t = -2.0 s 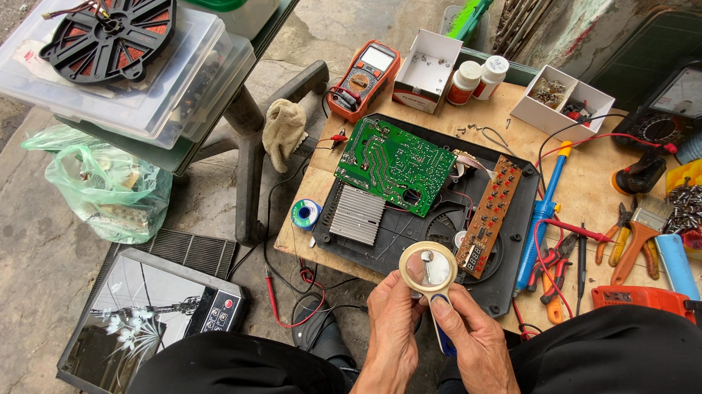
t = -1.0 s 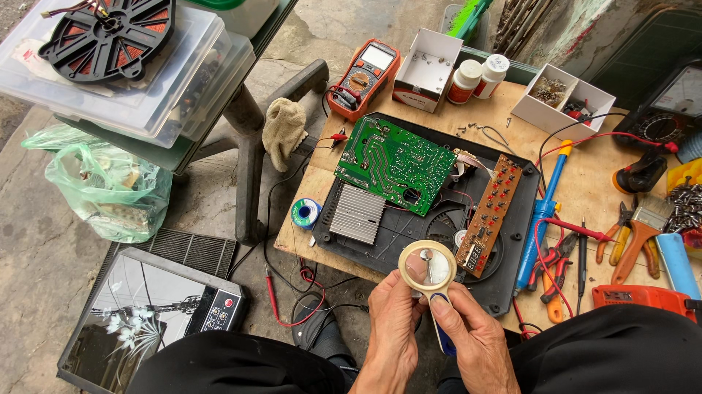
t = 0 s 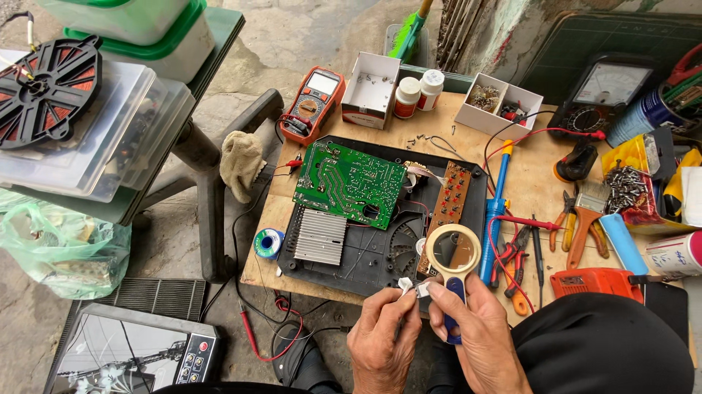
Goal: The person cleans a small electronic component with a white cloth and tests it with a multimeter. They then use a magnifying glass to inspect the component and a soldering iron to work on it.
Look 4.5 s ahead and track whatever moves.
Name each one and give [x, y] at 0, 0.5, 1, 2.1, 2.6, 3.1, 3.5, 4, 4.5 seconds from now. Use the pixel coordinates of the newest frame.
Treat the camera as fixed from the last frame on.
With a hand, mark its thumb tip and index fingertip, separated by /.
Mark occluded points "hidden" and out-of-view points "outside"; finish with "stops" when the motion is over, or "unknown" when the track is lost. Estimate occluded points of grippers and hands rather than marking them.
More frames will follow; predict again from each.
magnifying glass with cream rim and blue handle: [453, 268] [465, 267] [459, 270] [456, 263] [455, 265] [525, 217] [538, 175] stops
small white cloth: [406, 287] [412, 321] [418, 339] hidden hidden [426, 315] [423, 285] [412, 261] [400, 233]
small black transistor with metal tab: [423, 289] [428, 290] [431, 299] [431, 298] [431, 299] [424, 277] [423, 242] [453, 217] [492, 184]
left hand: [414, 300]/[412, 298] [404, 310]/[416, 289] [423, 307]/[425, 316] unknown
right hand: [430, 285]/[429, 270] [443, 284]/[449, 272] [437, 287]/[441, 280] [438, 280]/[437, 270] [435, 282]/[437, 279] [542, 231]/[518, 253] [539, 187]/[549, 178] [486, 183]/[474, 187] [501, 178]/[493, 171]

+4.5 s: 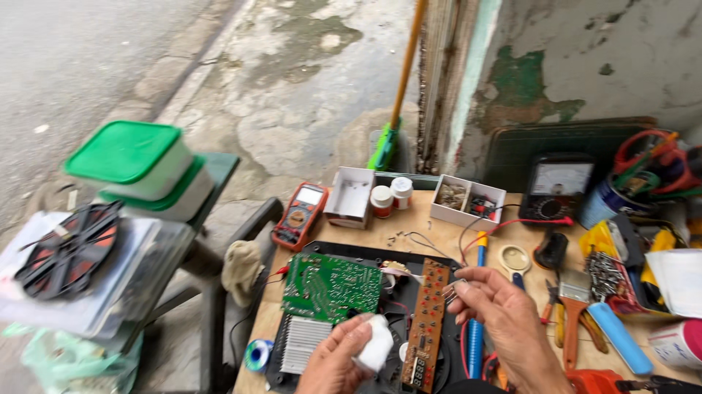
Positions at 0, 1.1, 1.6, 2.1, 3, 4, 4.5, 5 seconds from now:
small white cloth: [374, 343] [221, 348] [220, 353] [257, 332] [289, 266] hidden hidden [425, 243]
small black transistor with metal tab: [451, 291] [222, 315] [222, 314] [284, 286] hidden hidden hidden hidden
white two-compartment parts box: [468, 204] [468, 204] [468, 204] [468, 204] [468, 204] [468, 204] [467, 201] [441, 174]
left hand: [369, 329]/[372, 317] [216, 319]/[224, 336] [216, 316]/[222, 330] [259, 297]/[262, 306] [281, 244]/[291, 249] [451, 215]/[464, 208] [449, 212]/[443, 209] [424, 198]/[416, 192]
right hand: [456, 285]/[451, 277] [225, 320]/[218, 308] [227, 318]/[225, 300] [290, 285]/[284, 278] [274, 260]/[274, 238] unknown

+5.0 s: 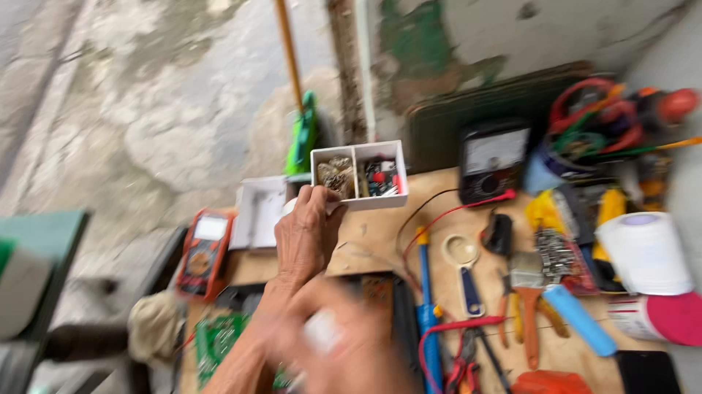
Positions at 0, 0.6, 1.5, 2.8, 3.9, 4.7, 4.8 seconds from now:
small white cloth: [322, 331] [382, 323] outside hidden outside outside outside
white two-compartment parts box: [359, 175] outside outside outside stops
left hand: [344, 210]/[332, 206] outside outside outside outside outside outside
right hand: [288, 295]/[310, 320] [344, 282]/[350, 280] outside [340, 362]/[352, 346] outside outside outside

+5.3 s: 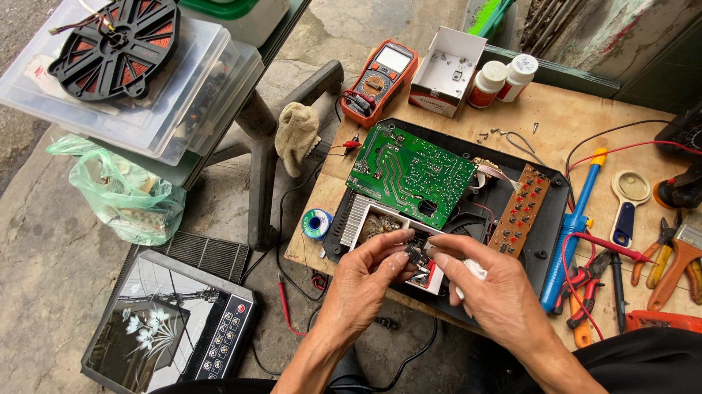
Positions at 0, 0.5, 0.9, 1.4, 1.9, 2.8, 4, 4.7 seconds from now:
small white cloth: [473, 271] [466, 277] [464, 278] [463, 278] [462, 279] [456, 284] hidden hidden
small black electronic component: [418, 255] [418, 257] [417, 258] [416, 259] [416, 261] [413, 262] [418, 263] [439, 257]
left hand: [404, 255]/[413, 233] [406, 251]/[417, 243] [404, 250]/[416, 240] [405, 252]/[415, 238] [406, 252]/[415, 238] [404, 254]/[412, 239] [410, 258]/[412, 240] [435, 267]/[433, 241]
right hand: [435, 258]/[424, 248] [427, 270]/[423, 270] [425, 273]/[423, 272] [424, 275]/[423, 272] [423, 275]/[421, 275] [417, 281]/[412, 267] [411, 281]/[418, 280] [623, 207]/[628, 222]

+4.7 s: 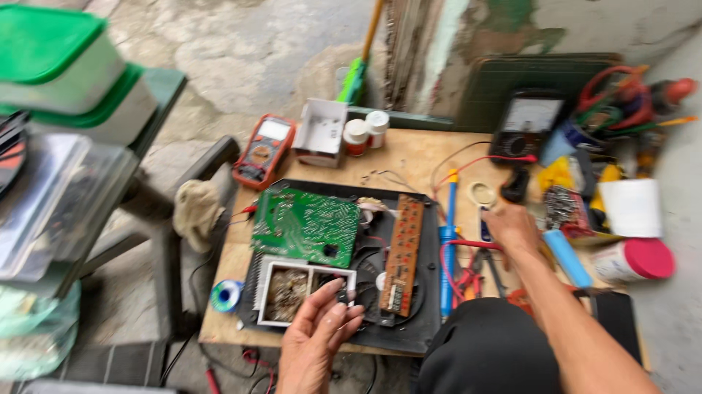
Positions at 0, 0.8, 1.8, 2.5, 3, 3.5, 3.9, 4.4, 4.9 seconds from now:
magnifying glass with cream rim and blue handle: [484, 205] [461, 265] [353, 344] [356, 345] stops
small white cloth: hidden [491, 330] [389, 373] [391, 371] stops
small black electronic component: [346, 297] [346, 303] [336, 315] stops
left hand: [341, 307]/[339, 283] [341, 313]/[340, 287] [330, 317]/[332, 294] stops
right hand: [484, 213]/[493, 223] [461, 290]/[460, 272] [352, 363]/[347, 355] [355, 363]/[350, 355] [356, 364]/[354, 358] stops

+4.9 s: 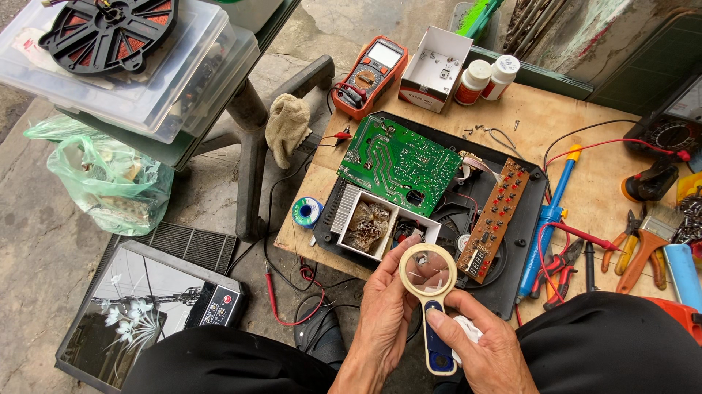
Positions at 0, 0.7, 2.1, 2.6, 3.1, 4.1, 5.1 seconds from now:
magnifying glass with cream rim and blue handle: [432, 294] [431, 297] [664, 217] [612, 182] [603, 183] stops
small white cloth: [467, 329] [468, 331] [672, 308] [643, 238] [625, 196] [628, 214] [628, 214]
small black electronic component: [422, 259] [422, 261] [418, 254] [415, 257] [432, 251] [438, 272] [449, 278]
left hand: [421, 259]/[421, 238] [422, 261]/[420, 239] [418, 265]/[414, 237] [417, 268]/[412, 245] [431, 258]/[424, 232] [437, 272]/[436, 257] [444, 284]/[441, 270]
right hand: [433, 314]/[427, 305] [433, 313]/[430, 315] [643, 246]/[641, 234] [605, 186]/[607, 191] [605, 189]/[637, 183] [617, 288]/[603, 280] [590, 262]/[600, 273]

